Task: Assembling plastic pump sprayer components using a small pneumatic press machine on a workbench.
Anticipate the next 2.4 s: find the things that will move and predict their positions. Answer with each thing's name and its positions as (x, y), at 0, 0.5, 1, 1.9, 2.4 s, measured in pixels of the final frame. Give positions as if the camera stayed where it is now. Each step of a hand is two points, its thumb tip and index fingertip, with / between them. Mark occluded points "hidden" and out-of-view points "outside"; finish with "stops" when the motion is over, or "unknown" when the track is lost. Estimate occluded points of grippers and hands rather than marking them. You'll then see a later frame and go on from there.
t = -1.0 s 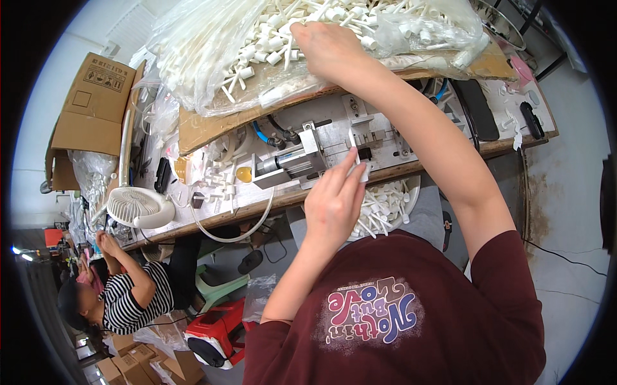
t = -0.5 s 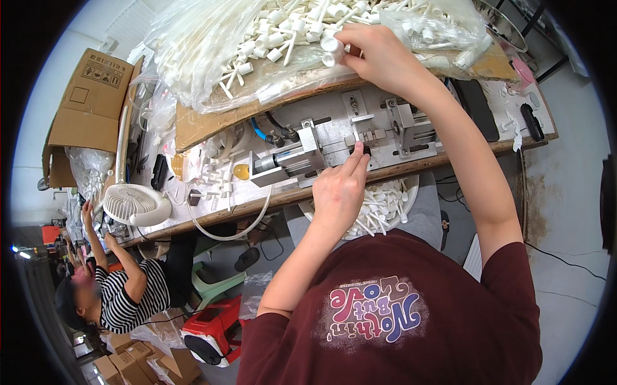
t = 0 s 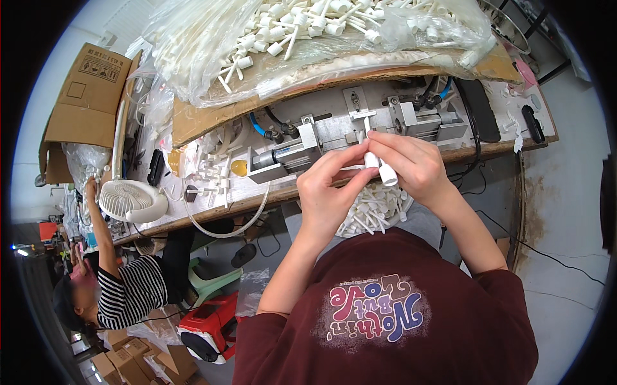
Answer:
white plastic pump part with stem: (370, 154) (359, 139) (358, 141) hidden hidden
white plastic pump part with stem: (387, 173) (404, 161) (385, 157) (361, 159) hidden
round white basin of pump parts: (371, 208) (371, 208) (371, 208) (371, 208) (358, 210)
left hand: (370, 172)/(365, 144) (365, 172)/(366, 156) (366, 177)/(366, 162) (311, 216)/(305, 209) (310, 212)/(295, 205)
right hand: (386, 158)/(372, 142) (391, 174)/(399, 128) (391, 171)/(391, 156) (391, 209)/(398, 184) (370, 226)/(385, 183)

